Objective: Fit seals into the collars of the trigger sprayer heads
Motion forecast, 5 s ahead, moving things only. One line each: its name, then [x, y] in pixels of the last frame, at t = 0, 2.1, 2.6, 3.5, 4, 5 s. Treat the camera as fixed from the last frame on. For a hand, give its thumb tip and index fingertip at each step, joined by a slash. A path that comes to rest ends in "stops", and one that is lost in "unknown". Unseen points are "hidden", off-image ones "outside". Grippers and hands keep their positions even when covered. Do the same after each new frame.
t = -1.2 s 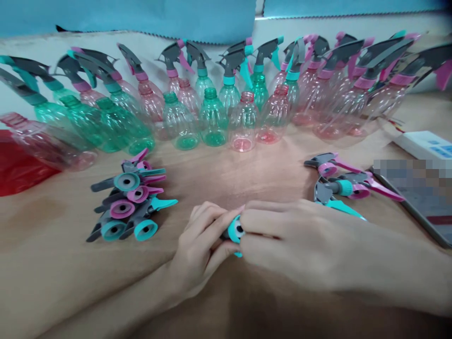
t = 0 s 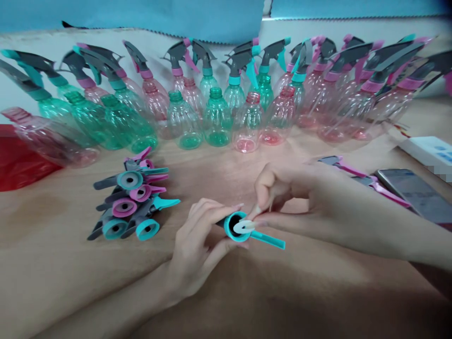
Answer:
teal and grey sprayer head: [239, 228] [236, 229] [223, 220] [210, 206] [189, 169] [186, 174]
pile of teal and pink sprayer heads: [133, 199] [133, 199] [133, 199] [155, 195] [155, 198] [141, 212]
white ring seal: [244, 227] [237, 227] [220, 223] hidden hidden hidden
left hand: [246, 239]/[243, 213] [249, 244]/[242, 222] [224, 227]/[222, 214] [182, 198]/[170, 161] [149, 211]/[141, 181] [124, 177]/[129, 169]
right hand: [258, 226]/[269, 218] [262, 231]/[258, 234] [236, 237]/[236, 233] [225, 204]/[218, 202] [174, 176]/[174, 164] [173, 188]/[170, 175]

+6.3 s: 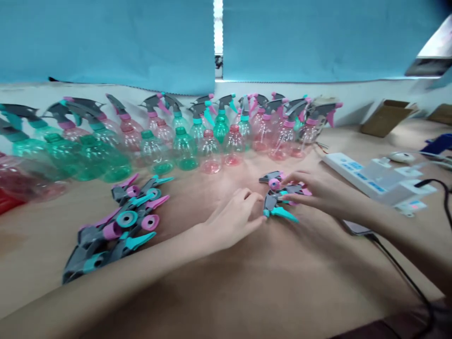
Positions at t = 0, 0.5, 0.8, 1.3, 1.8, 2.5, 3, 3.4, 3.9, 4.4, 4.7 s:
pink and grey sprayer head: [273, 181] [266, 180] [246, 191] [240, 191] [237, 190] [215, 221] [210, 233] [214, 245] [207, 237] [214, 245] [209, 242]
teal and grey sprayer head: [274, 203] [271, 206] [242, 219] [237, 222] [246, 219] [235, 239] stops
pink and grey sprayer head: [295, 191] [289, 195] [284, 197] [263, 209] [257, 189] stops
left hand: [265, 219]/[266, 205] [278, 218]/[275, 197] [248, 234]/[251, 209] [243, 222]/[240, 212] [249, 219]/[239, 209] [228, 229]/[223, 214] [219, 233]/[218, 231] [224, 251]/[222, 237] [217, 239]/[216, 234] [221, 252]/[221, 234] [220, 248]/[216, 234]
right hand: [284, 199]/[278, 188] [267, 189]/[258, 183] [248, 198]/[240, 194] [241, 196]/[243, 191] [237, 198]/[236, 191] [203, 225]/[218, 210] [215, 217]/[220, 220] [226, 239]/[227, 240] [219, 232]/[227, 222] [217, 234]/[223, 226] [214, 240]/[219, 231]

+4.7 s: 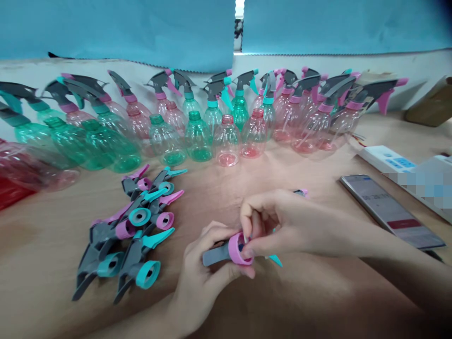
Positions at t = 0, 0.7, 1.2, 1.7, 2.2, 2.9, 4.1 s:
pink and grey sprayer head: [234, 250] [233, 255] [228, 252] [234, 256] [236, 254] [239, 258] [232, 251]
left hand: [253, 264]/[246, 245] [242, 264]/[240, 246] [241, 260]/[237, 244] [243, 257]/[242, 251] [243, 255]/[244, 249] [246, 262]/[250, 249] [246, 260]/[234, 239]
right hand: [249, 258]/[254, 244] [252, 268]/[261, 250] [248, 270]/[252, 246] [260, 261]/[254, 254] [261, 249]/[256, 252] [271, 257]/[265, 275] [258, 238]/[260, 239]

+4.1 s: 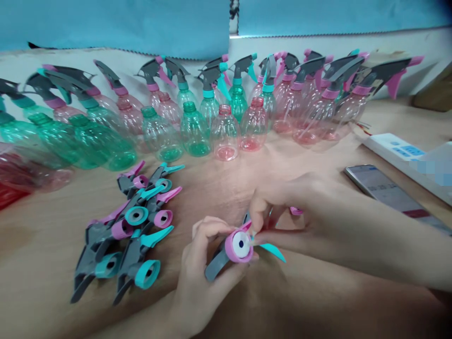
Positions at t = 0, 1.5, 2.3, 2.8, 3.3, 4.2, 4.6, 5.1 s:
pink and grey sprayer head: [233, 250] [235, 259] [239, 259] [241, 262] [239, 265] [141, 201] stops
teal and grey sprayer head: [260, 239] [260, 239] [260, 239] [260, 239] [260, 239] [260, 239] [268, 232] [255, 236]
left hand: [248, 258]/[235, 237] [245, 261]/[239, 257] [258, 270]/[248, 249] [265, 281]/[254, 259] [257, 270]/[252, 256] [239, 256]/[240, 232] [279, 227]/[275, 209] [258, 234]/[255, 219]

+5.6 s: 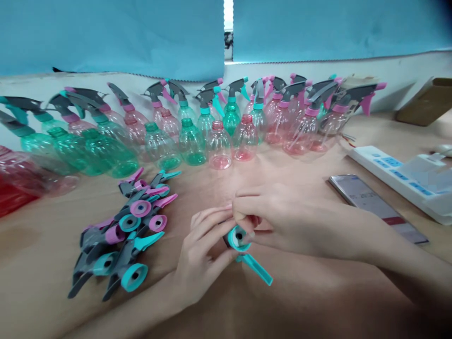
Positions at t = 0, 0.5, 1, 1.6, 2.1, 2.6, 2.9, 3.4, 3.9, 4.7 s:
teal and grey sprayer head: [239, 242] [234, 243] [234, 243] [235, 244] [237, 248] [236, 250] [236, 247] [227, 238] stops
white ring seal: [239, 236] [234, 238] [235, 239] hidden hidden hidden [246, 235] [243, 223] [242, 231] [227, 233]
left hand: [240, 247]/[243, 228] [241, 250]/[243, 235] [236, 248]/[238, 231] [235, 247]/[241, 232] [233, 248]/[241, 241] [241, 257]/[239, 242] [241, 253]/[241, 231] [231, 239]/[231, 224] [232, 240]/[231, 225] [233, 240]/[229, 229]
right hand: [251, 228]/[259, 236] [244, 236]/[253, 224] [244, 241]/[240, 223] [243, 245]/[232, 226] [252, 240]/[238, 245] [256, 239]/[242, 242] [256, 234]/[253, 230] [248, 212]/[248, 210] [245, 233]/[245, 229] [235, 228]/[234, 233]

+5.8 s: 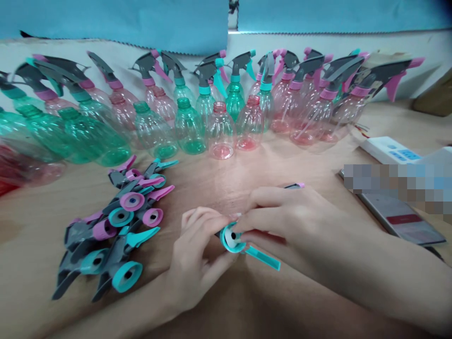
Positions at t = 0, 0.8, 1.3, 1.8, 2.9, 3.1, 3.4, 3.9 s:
teal and grey sprayer head: [233, 240] [236, 243] [238, 247] [239, 250] [240, 253] [239, 250] [225, 253] [112, 187]
white ring seal: hidden hidden [239, 243] [239, 245] [241, 246] [241, 246] [226, 246] hidden
left hand: [237, 243]/[236, 227] [243, 248]/[241, 224] [242, 251]/[244, 225] [243, 256]/[246, 226] [242, 259]/[249, 222] [250, 257]/[247, 224] [237, 259]/[227, 221] [114, 170]/[125, 174]

